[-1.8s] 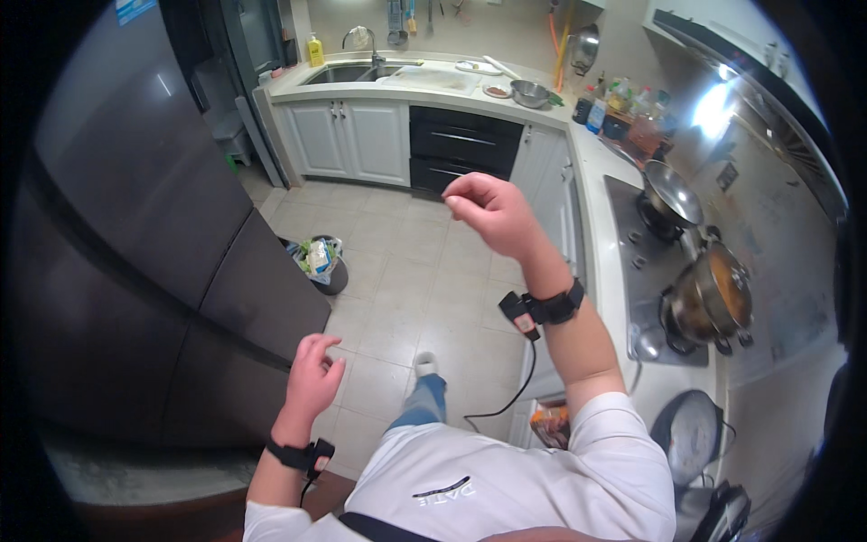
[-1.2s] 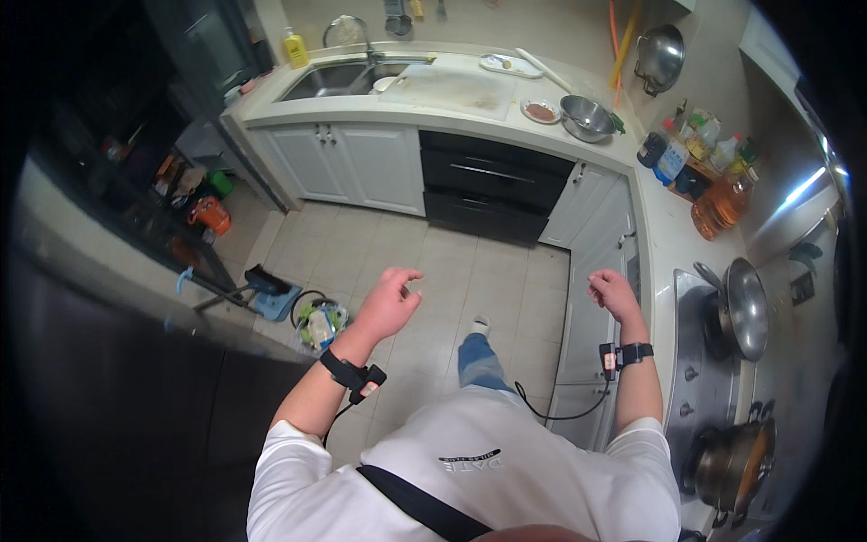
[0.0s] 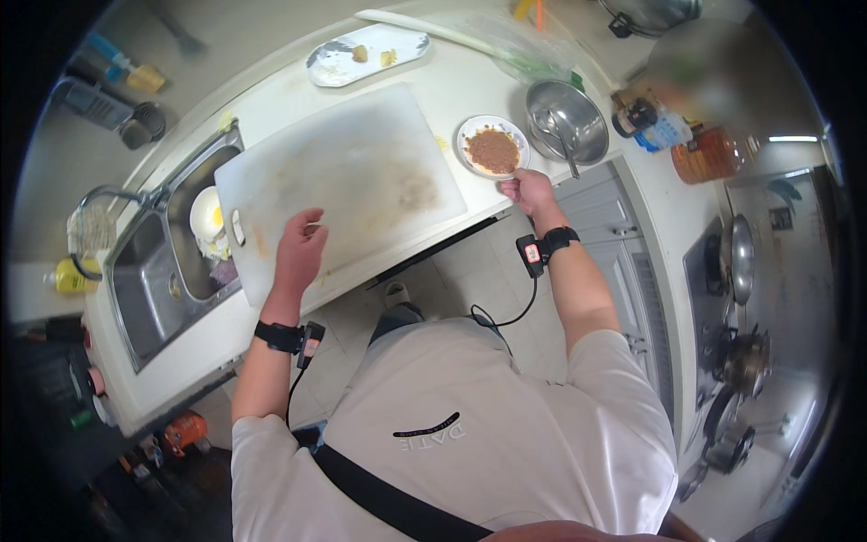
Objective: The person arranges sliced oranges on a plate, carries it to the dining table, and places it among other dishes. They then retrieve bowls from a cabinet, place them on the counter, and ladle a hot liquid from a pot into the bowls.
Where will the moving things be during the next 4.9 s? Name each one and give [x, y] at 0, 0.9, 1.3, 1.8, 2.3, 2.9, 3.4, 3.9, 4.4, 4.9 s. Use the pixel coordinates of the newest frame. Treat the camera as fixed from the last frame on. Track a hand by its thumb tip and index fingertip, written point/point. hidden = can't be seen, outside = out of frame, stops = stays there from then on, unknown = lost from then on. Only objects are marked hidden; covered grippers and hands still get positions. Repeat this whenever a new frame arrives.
small white plate of minced meat: [492, 148] [521, 275] [506, 262] [509, 255] [586, 318] [654, 477] [693, 489] [712, 454] [711, 416] [714, 428]
white cutting board: [344, 187] [342, 185] [350, 176] [366, 158] [400, 139] stops
left hand: [324, 228]/[321, 213] [236, 239]/[227, 237] [245, 234]/[247, 239] [260, 210]/[253, 210] [542, 267]/[550, 246] [660, 471]/[666, 458] [701, 480]/[704, 473] [716, 456]/[720, 441] [714, 423]/[718, 404] [719, 431]/[722, 416]
right hand: [515, 171]/[508, 175] [555, 302]/[550, 307] [537, 291]/[530, 295] [539, 287]/[532, 288] [606, 360]/[601, 365] [645, 498]/[643, 497] [686, 505]/[681, 506] [772, 472]/[781, 466] unknown

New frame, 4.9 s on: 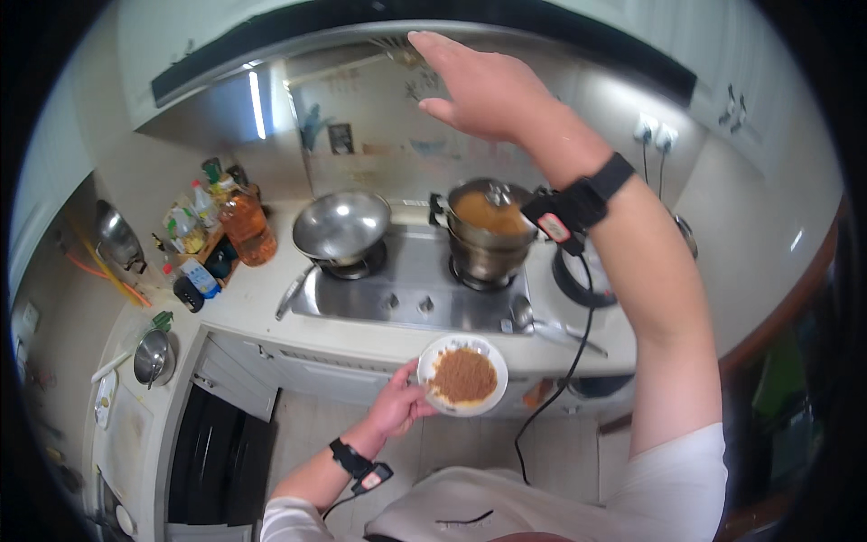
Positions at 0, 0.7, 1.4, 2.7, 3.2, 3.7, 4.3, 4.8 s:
small white plate of minced meat: [462, 375] [715, 397] [781, 381] [823, 338] [817, 321] [806, 301] [791, 335] [789, 344]
left hand: [427, 389]/[425, 362] [710, 388]/[711, 376] [782, 361]/[778, 363] [795, 308]/[792, 309] [785, 291]/[782, 293] [779, 278]/[777, 281] [785, 301]/[783, 304] [787, 321]/[785, 323]
right hand: [440, 107]/[434, 45] [738, 401]/[730, 402] [790, 389]/[788, 389] [826, 343]/[826, 344] [818, 328]/[818, 327] [806, 307]/[806, 308] [793, 341]/[791, 343] [788, 351]/[787, 352]

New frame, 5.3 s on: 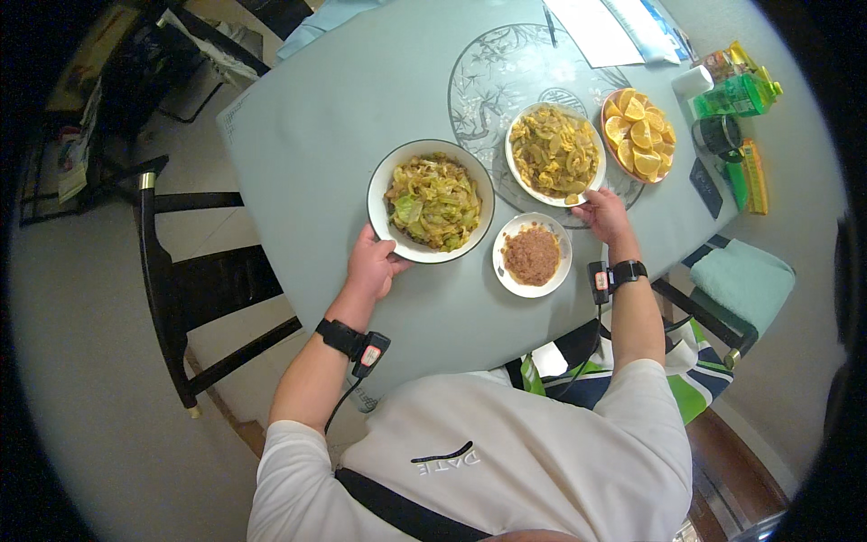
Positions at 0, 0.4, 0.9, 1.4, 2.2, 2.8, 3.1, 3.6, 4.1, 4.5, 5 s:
small white plate of minced meat: [531, 255] [531, 255] [531, 255] [531, 255] [531, 255] [531, 255] [527, 249] [563, 206] [570, 200] stops
large white bowl of stir-fried cabbage: [431, 201] [440, 186] [483, 139] [488, 131] [488, 131] [488, 131] [488, 131] [488, 131] [488, 131] [520, 121] [516, 91]
plate of yellow egg stir-fry: [555, 153] [550, 142] [571, 106] [533, 106] [387, 154] [395, 149] [397, 151] [398, 154] [400, 154] [404, 157] [412, 150]
left hand: [395, 241]/[392, 218] [402, 229]/[399, 203] [446, 182]/[443, 159] [427, 155]/[421, 146] [345, 179]/[350, 166] [353, 179]/[358, 166] [360, 184]/[364, 171] [369, 189]/[371, 178] [369, 189]/[374, 176] [373, 193]/[375, 180] [385, 189]/[383, 176]
right hand: [585, 190]/[578, 186] [583, 178]/[575, 171] [612, 147]/[602, 136] [586, 150]/[574, 138] [419, 187]/[414, 181] [578, 248]/[582, 250] [563, 257]/[559, 258] [597, 219]/[593, 219] [574, 163]/[565, 173] [556, 151]/[547, 157] [554, 124]/[547, 131]

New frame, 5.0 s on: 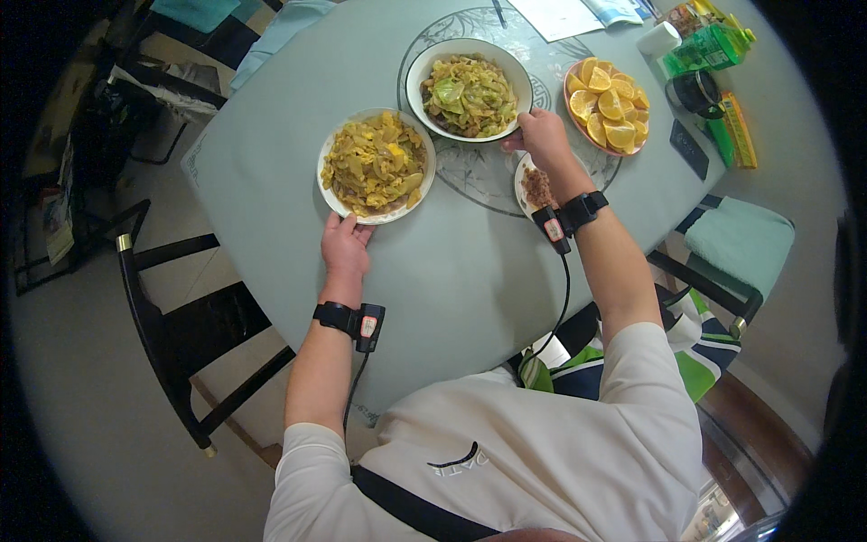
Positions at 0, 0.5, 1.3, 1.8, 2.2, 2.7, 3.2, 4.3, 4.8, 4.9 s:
small white plate of minced meat: [538, 188] [538, 188] [538, 188] [555, 195] [524, 199] [517, 204] stops
plate of yellow egg stir-fry: [377, 165] [381, 149] [385, 146] [384, 149] [384, 148] [383, 148] [383, 150] [391, 158] stops
plate of orange slices: [606, 107] [606, 107] [606, 107] [606, 107] [606, 107] [609, 111] [599, 117] [585, 136] stops
left hand: [352, 213]/[349, 199] [354, 190]/[351, 175] [353, 197]/[350, 184] [363, 197]/[354, 178] [365, 198]/[354, 177] [363, 198]/[353, 177] [363, 200]/[354, 180] [380, 210]/[366, 192] [335, 258]/[324, 242] [336, 280]/[328, 261]
right hand: [519, 117]/[512, 125] [534, 122]/[529, 131] [620, 155]/[611, 148] [590, 193]/[584, 185] [564, 205]/[559, 194] [615, 152]/[607, 147] [602, 162]/[595, 156] [579, 184]/[573, 181] [600, 234]/[596, 243] [616, 266]/[612, 273]

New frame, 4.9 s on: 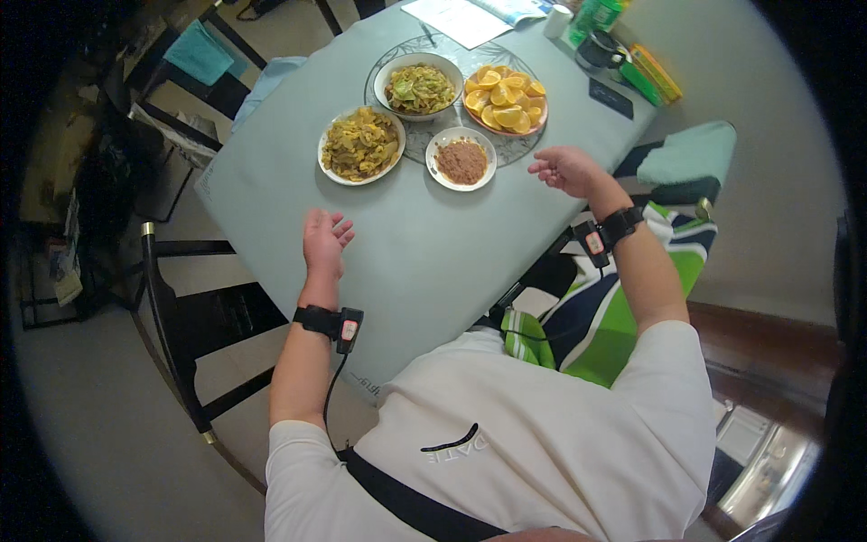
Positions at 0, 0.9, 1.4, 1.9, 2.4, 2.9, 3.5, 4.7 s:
left hand: [325, 211]/[319, 210] [341, 278]/[344, 268] [545, 411]/[538, 407] [686, 439]/[697, 430] [734, 381]/[739, 377] [755, 406]/[757, 407] [739, 452]/[740, 452] [752, 425]/[751, 422]
right hand: [534, 152]/[536, 161] [517, 208]/[516, 215] [611, 517]/[596, 508] [706, 425]/[699, 422] [729, 399]/[723, 402] [714, 431]/[709, 432] [711, 465]/[708, 466] [720, 475]/[717, 478]

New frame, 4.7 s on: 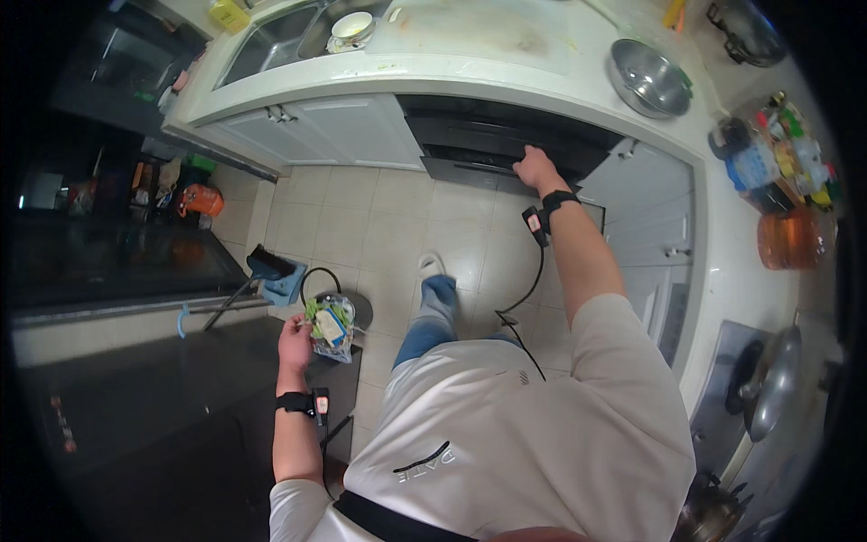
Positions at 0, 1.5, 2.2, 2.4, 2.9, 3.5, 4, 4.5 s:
black dish drawer with wire rack: [504, 142] [470, 219] stops
stack of red-rimmed white bowls: hidden [448, 194] [443, 199] [442, 204] [434, 206] [427, 183] [428, 196] [403, 183]
red-rimmed white bowl: hidden [500, 152] [500, 152] [500, 153] [508, 164] [436, 182] [429, 203] [404, 189]
dark-rimmed white bowl: hidden hidden [454, 137] [454, 137] [454, 137] [454, 137] [454, 137] [482, 185]
left hand: [310, 322]/[307, 315] [430, 209]/[422, 212] [419, 203]/[417, 190] [418, 210]/[416, 197] [417, 213]/[417, 204] [428, 188]/[430, 185] [419, 197]/[421, 190] [396, 185]/[400, 180]
right hand: [519, 160]/[528, 147] [459, 188]/[465, 192] [472, 174]/[477, 177] [503, 160]/[512, 172] [521, 163]/[526, 166] [456, 165]/[462, 165] [482, 163]/[494, 170] [512, 200]/[513, 200]

